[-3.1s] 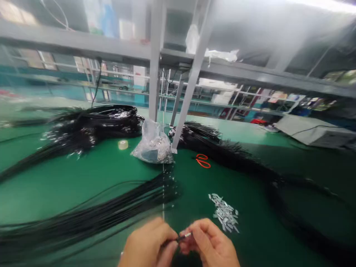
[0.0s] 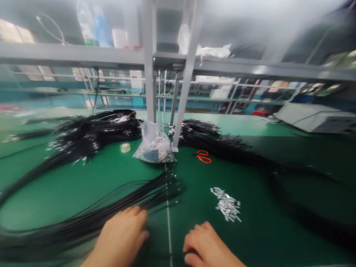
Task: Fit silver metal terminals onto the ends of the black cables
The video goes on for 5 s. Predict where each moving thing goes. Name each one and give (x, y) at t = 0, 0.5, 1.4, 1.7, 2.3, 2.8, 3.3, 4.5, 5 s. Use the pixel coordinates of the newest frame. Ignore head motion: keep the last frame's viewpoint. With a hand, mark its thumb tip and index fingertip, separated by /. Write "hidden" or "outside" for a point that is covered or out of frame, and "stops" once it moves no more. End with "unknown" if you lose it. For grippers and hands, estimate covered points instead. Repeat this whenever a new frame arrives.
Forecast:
black cable: hidden (175, 207) (184, 216) (184, 220) (181, 219) (182, 220) (185, 218) (181, 220) (179, 219)
silver metal terminal: hidden hidden (195, 214) (190, 218) (182, 218) hidden hidden hidden hidden
left hand: (139, 232)/(142, 228) (168, 209)/(172, 212) (173, 220)/(184, 216) (173, 220)/(181, 223) (178, 218)/(182, 224) (174, 220)/(182, 226) (178, 218)/(185, 223) (172, 224)/(183, 209) (180, 222)/(183, 224)
right hand: (190, 258)/(186, 262) (226, 207)/(219, 210) (197, 212)/(197, 212) (190, 215)/(191, 216) (188, 217)/(188, 220) (218, 203)/(212, 205) (215, 204)/(213, 207) (182, 218)/(186, 218) (187, 212)/(188, 222)

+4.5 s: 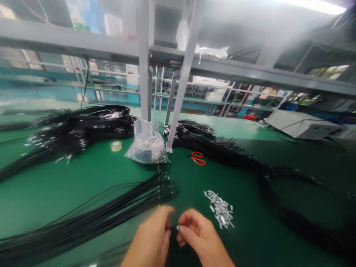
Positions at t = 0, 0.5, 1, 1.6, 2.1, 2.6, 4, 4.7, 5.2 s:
black cable: (173, 228) (171, 226) (170, 227) (172, 230) (172, 233) (150, 249) hidden hidden hidden
silver metal terminal: (178, 228) (172, 225) (169, 228) (164, 230) hidden hidden hidden hidden hidden
silver metal terminal: hidden hidden hidden hidden hidden hidden hidden (199, 213) (192, 221)
left hand: (163, 232)/(176, 215) (172, 230)/(175, 232) (162, 232)/(164, 235) (161, 233)/(165, 240) (165, 236)/(169, 236) (111, 238)/(117, 235) (151, 223)/(161, 220) unknown
right hand: (174, 227)/(178, 226) (180, 219)/(180, 230) (181, 218)/(182, 231) (181, 219)/(180, 230) (176, 228)/(182, 245) (184, 238)/(193, 254) (220, 208)/(215, 213) (199, 211)/(197, 210) (193, 221)/(192, 217)

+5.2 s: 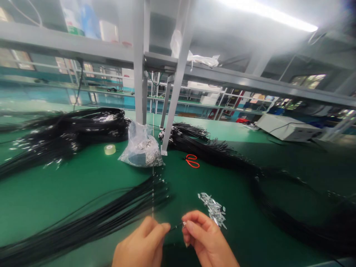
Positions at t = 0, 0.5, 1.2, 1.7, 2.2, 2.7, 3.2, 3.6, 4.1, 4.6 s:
black cable: hidden (172, 229) (169, 240) (170, 235) (172, 231) (176, 233) (164, 240) (159, 242) (163, 239) (144, 245)
silver metal terminal: (184, 223) (177, 227) (163, 243) hidden hidden hidden hidden hidden hidden hidden
silver metal terminal: hidden hidden hidden hidden hidden (182, 229) (167, 238) (164, 239) hidden hidden
right hand: (185, 223)/(184, 219) (177, 227)/(177, 226) (174, 229)/(176, 238) (214, 218)/(207, 219) (203, 214)/(202, 220) (184, 227)/(183, 226) (165, 238)/(168, 239) (164, 240)/(164, 234) (171, 230)/(174, 244) unknown

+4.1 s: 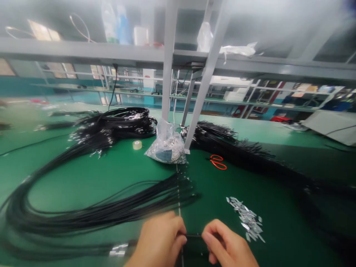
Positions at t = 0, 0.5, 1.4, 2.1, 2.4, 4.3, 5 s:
black cable: (194, 237) (173, 237) hidden hidden hidden hidden hidden
black cable: hidden hidden (207, 220) (211, 232) (213, 239) (221, 223) (220, 231)
silver metal terminal: hidden hidden hidden hidden hidden (232, 209) (232, 228)
left hand: (177, 237)/(182, 239) (136, 224)/(139, 227) (195, 228)/(204, 221) unknown

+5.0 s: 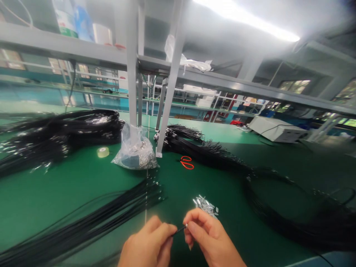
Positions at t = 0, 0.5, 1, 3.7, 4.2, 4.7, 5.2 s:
black cable: (179, 230) (168, 236) (147, 237) hidden hidden hidden hidden
black cable: hidden hidden hidden (175, 226) (174, 233) (163, 238) (163, 235)
silver metal terminal: (186, 225) (172, 235) hidden hidden hidden hidden hidden
silver metal terminal: hidden hidden hidden (185, 216) (179, 234) (170, 236) (168, 233)
left hand: (165, 236)/(177, 232) (164, 242)/(172, 225) (128, 247)/(133, 250) (159, 234)/(173, 229) (157, 241)/(172, 236) (151, 247)/(164, 227) (152, 240)/(163, 225)
right hand: (185, 220)/(184, 225) (173, 224)/(175, 230) (178, 222)/(180, 235) (188, 215)/(185, 217) (178, 232)/(177, 235) (171, 234)/(170, 237) (167, 231)/(166, 232)

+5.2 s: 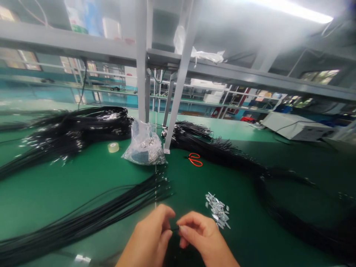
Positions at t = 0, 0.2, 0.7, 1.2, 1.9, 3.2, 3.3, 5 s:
black cable: (174, 229) (174, 228) (172, 223) (175, 222) (174, 226) (171, 233) (171, 233) hidden
silver metal terminal: (179, 228) (179, 227) (179, 222) (185, 220) (181, 224) (178, 230) (179, 230) hidden
left hand: (163, 233)/(173, 220) (164, 232)/(173, 221) (164, 225)/(169, 219) (164, 226)/(169, 228) (163, 231)/(170, 232) (167, 233)/(168, 228) (168, 234)/(169, 228) unknown
right hand: (179, 226)/(177, 227) (178, 225)/(176, 226) (178, 226)/(175, 217) (183, 218)/(182, 217) (183, 224)/(181, 219) (174, 230)/(173, 229) (173, 232)/(172, 231) (212, 205)/(206, 207)

